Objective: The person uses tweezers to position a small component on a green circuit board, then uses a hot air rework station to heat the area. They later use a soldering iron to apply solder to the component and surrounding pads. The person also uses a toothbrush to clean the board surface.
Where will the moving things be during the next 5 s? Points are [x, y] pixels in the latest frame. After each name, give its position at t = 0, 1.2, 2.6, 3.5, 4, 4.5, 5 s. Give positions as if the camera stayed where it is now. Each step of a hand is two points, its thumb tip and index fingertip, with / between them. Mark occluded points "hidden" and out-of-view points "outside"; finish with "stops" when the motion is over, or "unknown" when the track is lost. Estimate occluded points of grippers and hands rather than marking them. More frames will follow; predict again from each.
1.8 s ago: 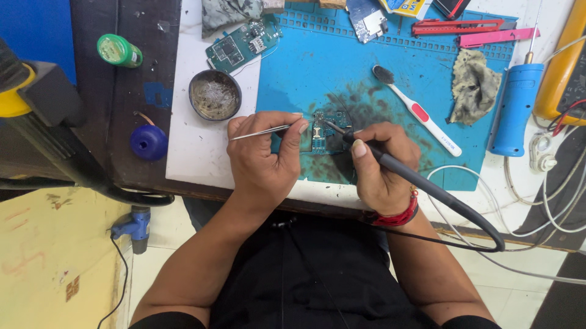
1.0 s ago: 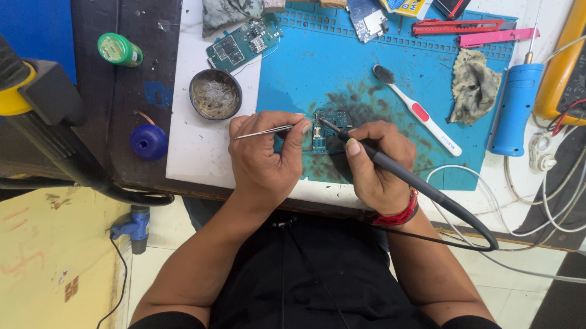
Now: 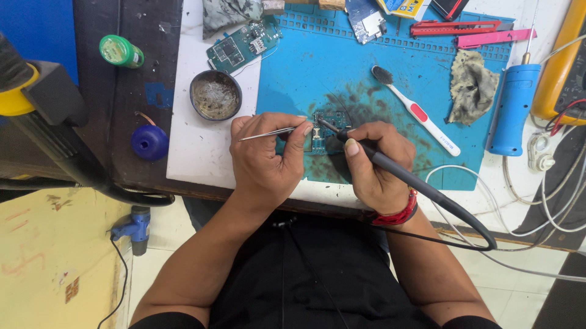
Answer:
black soldering iron: [390, 164] [390, 164] [387, 165] [387, 165] [387, 165] [394, 165] [411, 169]
right hand: [351, 139]/[355, 135] [353, 139]/[356, 136] [349, 139]/[353, 135] [350, 138]/[353, 134] [350, 139]/[353, 135] [358, 138]/[360, 135] [372, 140]/[374, 139]

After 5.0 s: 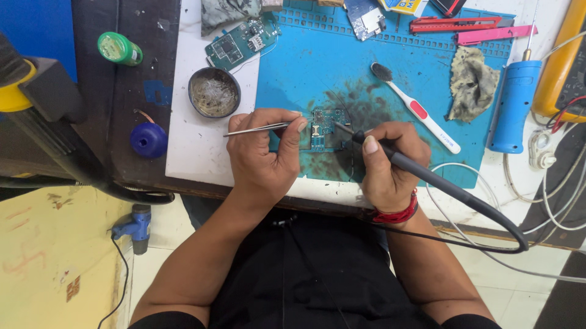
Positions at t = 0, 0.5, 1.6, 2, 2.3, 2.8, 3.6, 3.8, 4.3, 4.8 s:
metal tweezers: [267, 127] [262, 125] [283, 125] stops
black soldering iron: [410, 165] [403, 156] [383, 174] stops
left hand: [304, 122]/[295, 119] [301, 119]/[293, 117] [315, 119]/[304, 117] stops
right hand: [371, 137]/[373, 136] [371, 120]/[378, 116] [347, 140]/[358, 136] [345, 139]/[357, 137] [345, 138]/[358, 136] [346, 138]/[358, 136] [349, 137]/[360, 136] stops

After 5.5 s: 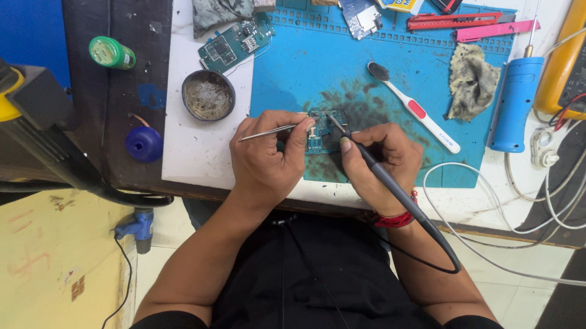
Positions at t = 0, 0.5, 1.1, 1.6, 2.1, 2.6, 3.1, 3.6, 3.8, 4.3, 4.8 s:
metal tweezers: [277, 131] [276, 130] [277, 130] [277, 129] [276, 131] [253, 132] [254, 181] [258, 175] [269, 148] [267, 145] [264, 142]
black soldering iron: [384, 175] [384, 176] [385, 176] [386, 175] [389, 173] [355, 169] [357, 165] [379, 171] [364, 178] [350, 174] [358, 176]
green circuit board with narrow arm: [321, 133] [321, 133] [321, 133] [321, 133] [321, 133] [322, 133] [326, 136] [318, 132] [321, 130] [313, 125] [309, 125]
left hand: [311, 122]/[301, 120] [312, 122]/[302, 120] [311, 121]/[301, 121] [311, 121]/[301, 120] [310, 122]/[300, 121] [288, 127]/[278, 118] [289, 171]/[276, 158] [294, 159]/[286, 147] [305, 136]/[297, 125] [302, 132]/[294, 123] [299, 128]/[291, 124]
right hand: [349, 140]/[360, 140] [349, 141]/[359, 140] [349, 139]/[360, 140] [351, 137]/[362, 138] [361, 136]/[366, 122] [329, 155]/[344, 112] [322, 160]/[355, 110] [354, 137]/[376, 101] [339, 144]/[351, 127] [336, 148]/[333, 123] [327, 142]/[337, 118]

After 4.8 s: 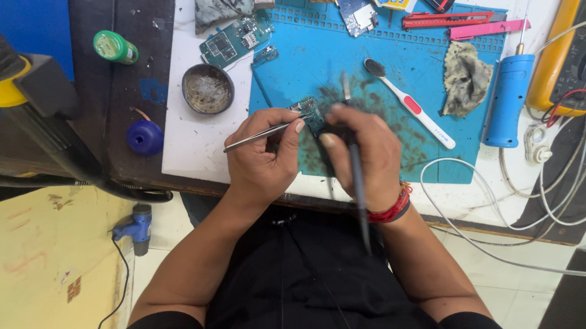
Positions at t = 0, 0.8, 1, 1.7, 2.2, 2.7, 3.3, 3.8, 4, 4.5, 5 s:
black soldering iron: [356, 166] [370, 173] [369, 173] [369, 174] [368, 173] [369, 176] stops
right hand: [326, 134]/[336, 110] [335, 142]/[345, 138] [334, 142]/[346, 138] [334, 141]/[347, 138] [334, 141]/[345, 138] [335, 142]/[347, 140] stops

